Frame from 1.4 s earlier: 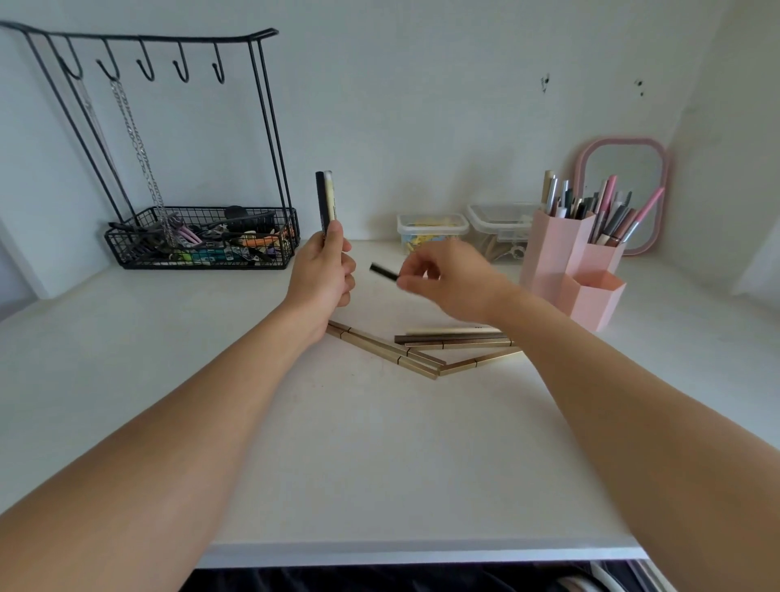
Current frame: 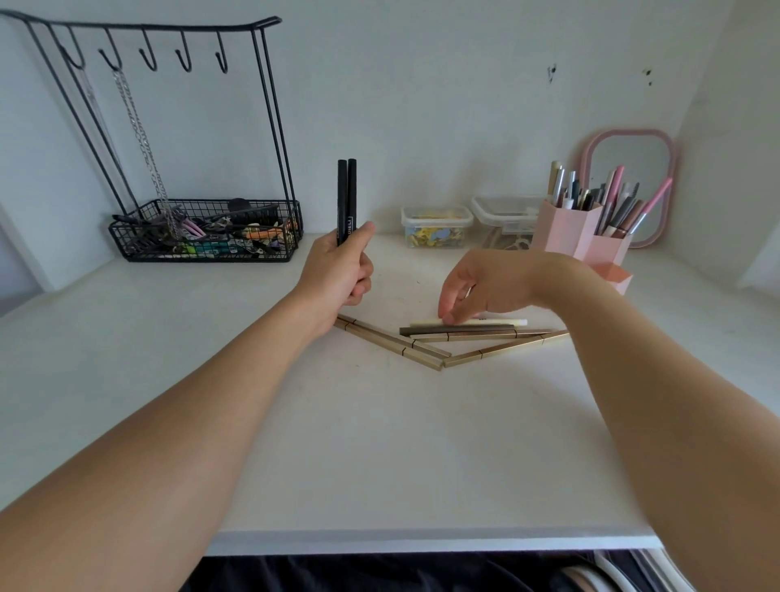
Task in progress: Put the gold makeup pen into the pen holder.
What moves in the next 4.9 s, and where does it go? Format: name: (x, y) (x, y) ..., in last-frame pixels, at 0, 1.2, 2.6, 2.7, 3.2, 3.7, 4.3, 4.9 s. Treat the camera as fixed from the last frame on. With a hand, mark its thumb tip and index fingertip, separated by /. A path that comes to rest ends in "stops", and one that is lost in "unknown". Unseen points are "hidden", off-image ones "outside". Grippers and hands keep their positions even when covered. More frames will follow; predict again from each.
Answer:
bunch of makeup pens: (346, 222) (382, 227) (397, 239) (393, 237) (332, 217) (351, 227) (392, 241) (350, 220)
cream makeup pen: (473, 322) (403, 227) hidden hidden hidden hidden hidden hidden
gray-brown makeup pen: (456, 330) (456, 330) (417, 236) (411, 232) (341, 213) (362, 224) stops
gold makeup pen: (480, 336) (480, 336) (480, 336) (480, 336) (480, 336) (467, 299) (410, 248) (358, 212)
left hand: (370, 225)/(358, 249) (410, 244)/(405, 262) (437, 260)/(417, 271) (434, 260)/(422, 274) (371, 217)/(350, 249) (392, 232)/(379, 254) (436, 275)/(411, 280) (393, 229)/(361, 256)
right hand: (444, 321)/(437, 321) (413, 238)/(413, 234) (417, 229)/(421, 223) (414, 229)/(420, 228) (444, 337)/(443, 322) (438, 281)/(447, 283) (416, 233)/(423, 224) (477, 366)/(465, 347)

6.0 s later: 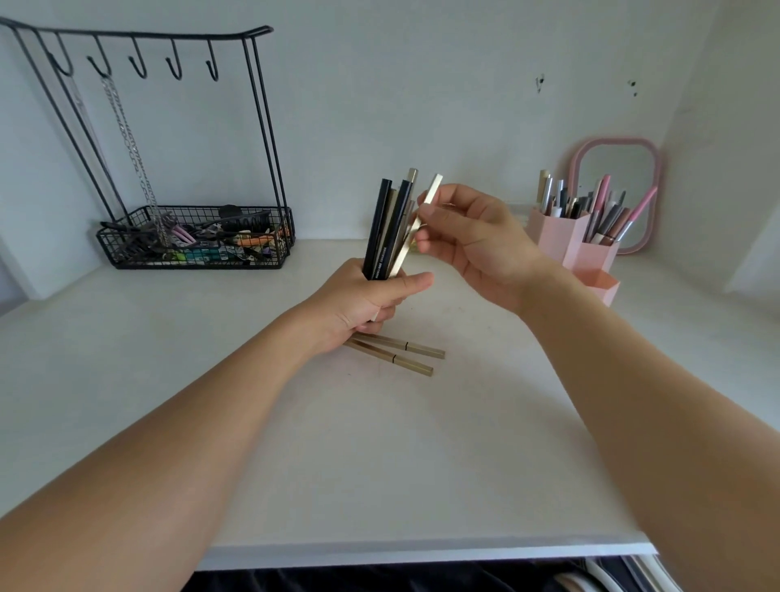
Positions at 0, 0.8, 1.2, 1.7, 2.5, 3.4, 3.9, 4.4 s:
bunch of makeup pens: (385, 248) (326, 219) (339, 229) (370, 239) (377, 243) (352, 239) (378, 243) (391, 254)
gray-brown makeup pen: hidden hidden (355, 231) (386, 239) hidden hidden hidden hidden
gold makeup pen: (411, 238) (335, 217) hidden hidden hidden hidden hidden hidden
gold makeup pen: (375, 353) (379, 346) (401, 333) (406, 227) (354, 263) (363, 239) (375, 245) hidden
gold makeup pen: (385, 342) (385, 342) (385, 342) (385, 342) (385, 342) (422, 310) (405, 237) hidden
left hand: (433, 279)/(395, 289) (366, 229)/(344, 253) (370, 237)/(363, 256) (401, 240)/(390, 267) (418, 265)/(405, 290) (388, 242)/(378, 257) (408, 249)/(403, 277) (428, 275)/(426, 294)
right hand: (423, 213)/(420, 210) (384, 354)/(394, 338) (406, 337)/(426, 331) (400, 247)/(405, 248) (389, 270)/(389, 273) (420, 315)/(431, 320) (402, 249)/(400, 248) (393, 237)/(387, 247)

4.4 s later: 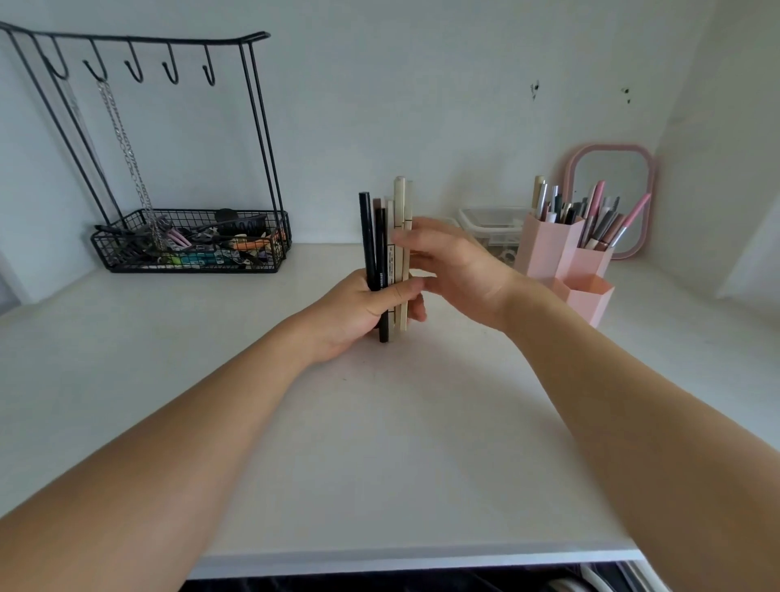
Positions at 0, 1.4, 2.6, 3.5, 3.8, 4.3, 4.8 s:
bunch of makeup pens: (386, 259) (633, 274) (433, 255) (378, 248) (378, 248) (368, 239) (346, 215)
pink pen holder: (562, 269) (562, 269) (396, 296) (348, 273) (346, 270) (331, 263) (315, 238)
left hand: (424, 280)/(422, 299) (438, 313)/(430, 283) (403, 255)/(395, 252) (357, 255)/(329, 238) (364, 260)/(334, 241) (346, 248)/(331, 239) (328, 248)/(312, 225)
right hand: (389, 242)/(383, 252) (594, 265)/(616, 253) (408, 238)/(438, 202) (377, 275)/(413, 307) (378, 264)/(396, 294) (351, 289)/(367, 283) (337, 234)/(357, 241)

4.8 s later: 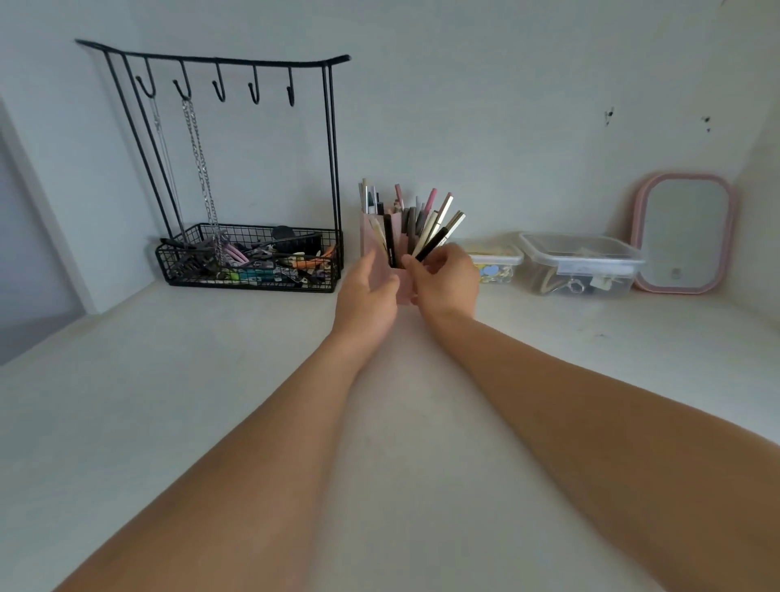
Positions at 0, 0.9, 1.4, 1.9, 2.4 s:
bunch of makeup pens: (420, 238) (421, 233) (428, 239) (421, 234) (401, 229)
pink pen holder: (391, 261) (392, 258) (393, 257) (387, 254) (377, 245)
left hand: (395, 271)/(376, 247) (399, 310)/(403, 268) (404, 306)/(404, 260) (377, 296)/(372, 262) (372, 294)/(378, 264)
right hand: (402, 257)/(423, 265) (394, 229)/(418, 230) (405, 238)/(462, 238) (399, 281)/(397, 280) (369, 281)/(359, 277)

